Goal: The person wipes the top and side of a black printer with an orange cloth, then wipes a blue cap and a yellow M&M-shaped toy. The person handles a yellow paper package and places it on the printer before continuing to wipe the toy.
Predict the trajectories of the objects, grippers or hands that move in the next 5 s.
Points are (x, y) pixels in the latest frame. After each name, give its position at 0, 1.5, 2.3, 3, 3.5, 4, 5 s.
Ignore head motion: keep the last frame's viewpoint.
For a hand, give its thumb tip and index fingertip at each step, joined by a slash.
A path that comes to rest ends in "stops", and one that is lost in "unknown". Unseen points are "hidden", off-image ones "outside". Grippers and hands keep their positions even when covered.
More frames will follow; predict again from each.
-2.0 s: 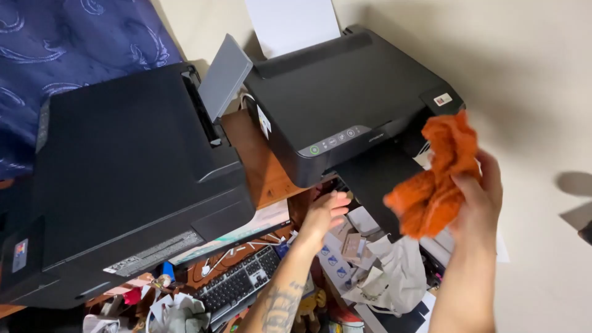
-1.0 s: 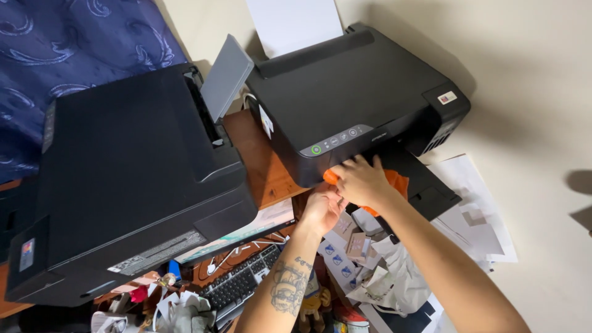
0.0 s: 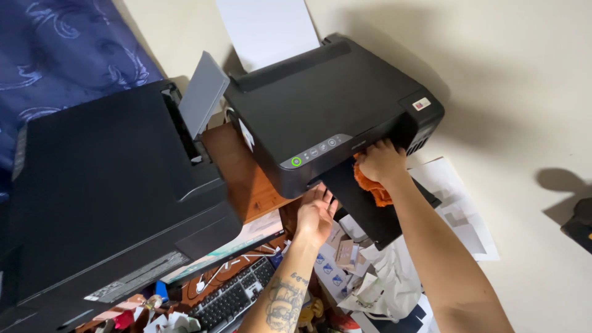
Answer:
orange cloth: (372, 183) (435, 149) (392, 144) (427, 125) (422, 153) (417, 164) (246, 187)
left hand: (326, 207)/(320, 184) (373, 200)/(372, 203) (379, 146)/(386, 121) (381, 148)/(386, 123) (379, 149)/(387, 121) (382, 150)/(387, 123) (248, 220)/(250, 210)
right hand: (361, 154)/(365, 150) (452, 154)/(445, 132) (398, 154)/(396, 154) (432, 134)/(441, 105) (420, 157)/(425, 147) (415, 153)/(400, 153) (260, 204)/(252, 175)

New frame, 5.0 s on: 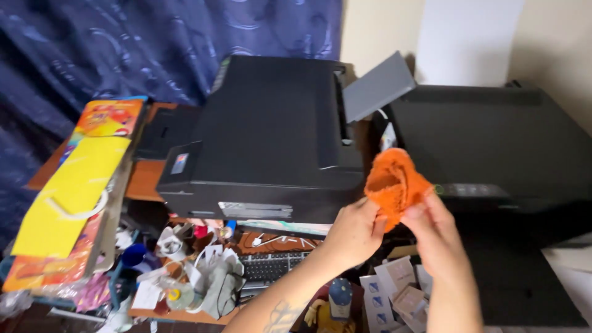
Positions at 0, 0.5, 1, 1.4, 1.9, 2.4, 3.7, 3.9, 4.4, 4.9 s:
orange cloth: (395, 185) (347, 223) (342, 246) (308, 270) (300, 174) (258, 152) (242, 124) (242, 100) (247, 66) (251, 60)
left hand: (382, 214)/(387, 206) (321, 205)/(325, 217) (297, 219)/(284, 210) (263, 255)/(321, 259) (276, 135)/(283, 125) (184, 153)/(177, 137) (223, 156)/(171, 119) (255, 130)/(222, 112) (267, 128)/(236, 115) (269, 129)/(240, 118)
right hand: (406, 206)/(402, 177) (404, 197)/(386, 188) (402, 216)/(387, 208) (351, 227)/(334, 221) (313, 155)/(311, 139) (219, 182)/(213, 163) (212, 162)/(204, 151) (224, 125)/(212, 113) (221, 66)/(219, 61) (229, 65)/(224, 59)

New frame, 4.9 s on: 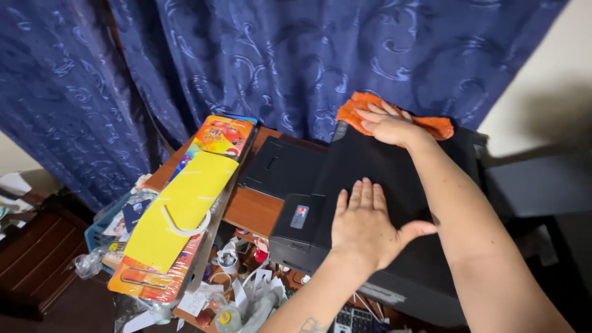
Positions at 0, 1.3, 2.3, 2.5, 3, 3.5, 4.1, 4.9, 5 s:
orange cloth: (388, 117) (440, 157) (450, 149) (448, 151) (464, 185) (499, 260) (492, 299) (372, 245) (395, 267)
left hand: (431, 222)/(376, 184) (512, 253)/(435, 205) (503, 251)/(428, 200) (499, 248)/(427, 198) (503, 246)/(437, 191) (493, 237)/(437, 192) (344, 232)/(329, 190) (365, 247)/(336, 188) (366, 243)/(334, 189)
right hand: (365, 118)/(356, 108) (419, 156)/(421, 140) (446, 124)/(465, 128) (443, 131)/(452, 121) (442, 199)/(452, 171) (454, 284)/(452, 251) (484, 316)/(489, 290) (362, 279)/(359, 254) (401, 288)/(395, 255)

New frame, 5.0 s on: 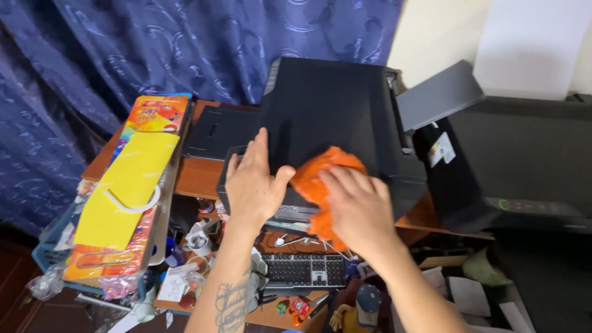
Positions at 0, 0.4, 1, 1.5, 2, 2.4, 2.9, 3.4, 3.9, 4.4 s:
orange cloth: (324, 183) (420, 202) (406, 100) (398, 103) (405, 124) (405, 125) (436, 82) (428, 93) (479, 87) (432, 144)
gray printer paper support flap: (438, 96) (438, 96) (438, 96) (438, 96) (438, 96) (438, 96) (438, 96) (438, 96) (438, 96) (443, 75)
left hand: (293, 166)/(262, 130) (329, 162)/(288, 125) (443, 174)/(398, 142) (432, 170)/(394, 137) (438, 170)/(395, 140) (443, 173)/(396, 140) (455, 164)/(413, 135) (452, 159)/(412, 135) (434, 135)/(426, 105) (441, 96)/(425, 80)
right hand: (331, 199)/(322, 174) (428, 210)/(414, 184) (405, 56)/(406, 37) (393, 84)/(391, 71) (390, 119)/(400, 110) (409, 146)/(410, 135) (430, 82)/(427, 69) (441, 71)/(440, 71) (492, 60)/(482, 55) (431, 113)/(433, 94)

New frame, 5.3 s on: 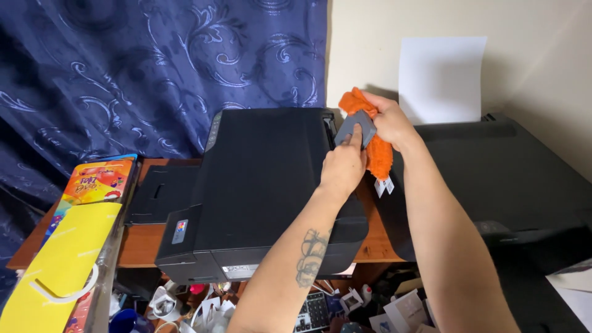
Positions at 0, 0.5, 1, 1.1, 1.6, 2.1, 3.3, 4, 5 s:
orange cloth: (375, 141) (380, 148) (369, 150) (372, 151) (370, 171) (371, 153) (370, 175) (369, 182) (371, 237)
left hand: (364, 153)/(357, 126) (363, 151)/(359, 129) (362, 148)/(359, 126) (364, 147)/(362, 124) (362, 148)/(360, 124) (362, 147)/(361, 123) (364, 147)/(368, 123) (366, 151)/(371, 133) (371, 180)/(376, 161)
right hand: (370, 117)/(354, 93) (393, 146)/(401, 123) (373, 111)/(364, 116) (372, 115)/(366, 111) (369, 129)/(360, 127) (370, 117)/(364, 109) (363, 130)/(351, 132) (374, 149)/(360, 152) (365, 201)/(365, 196)

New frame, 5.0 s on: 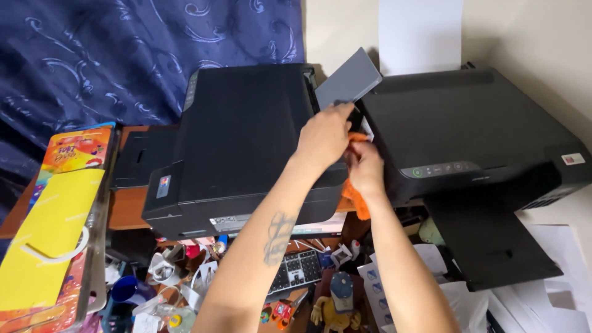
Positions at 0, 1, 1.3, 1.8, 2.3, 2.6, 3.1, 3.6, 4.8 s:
orange cloth: (352, 185) (350, 244) (332, 266) (280, 278) (176, 309) (124, 314) (122, 297) (142, 291) (257, 279)
stack of yellow and orange paper packages: (54, 231) (54, 231) (54, 231) (54, 231) (54, 231) (54, 231) (59, 233) (70, 251) (163, 174)
left hand: (349, 125)/(353, 107) (329, 198)/(337, 185) (302, 244)/(299, 237) (252, 265)/(247, 249) (127, 296)/(129, 282) (13, 280)/outside (44, 275)/(36, 274) (37, 250)/(61, 255) (151, 198)/(127, 174)
right hand: (346, 151)/(346, 146) (363, 243)/(352, 234) (346, 253)/(340, 239) (301, 252)/(290, 235) (173, 264)/(165, 267) (88, 272)/(105, 269) (45, 272)/(81, 255) (81, 285)/(100, 266) (208, 260)/(221, 242)

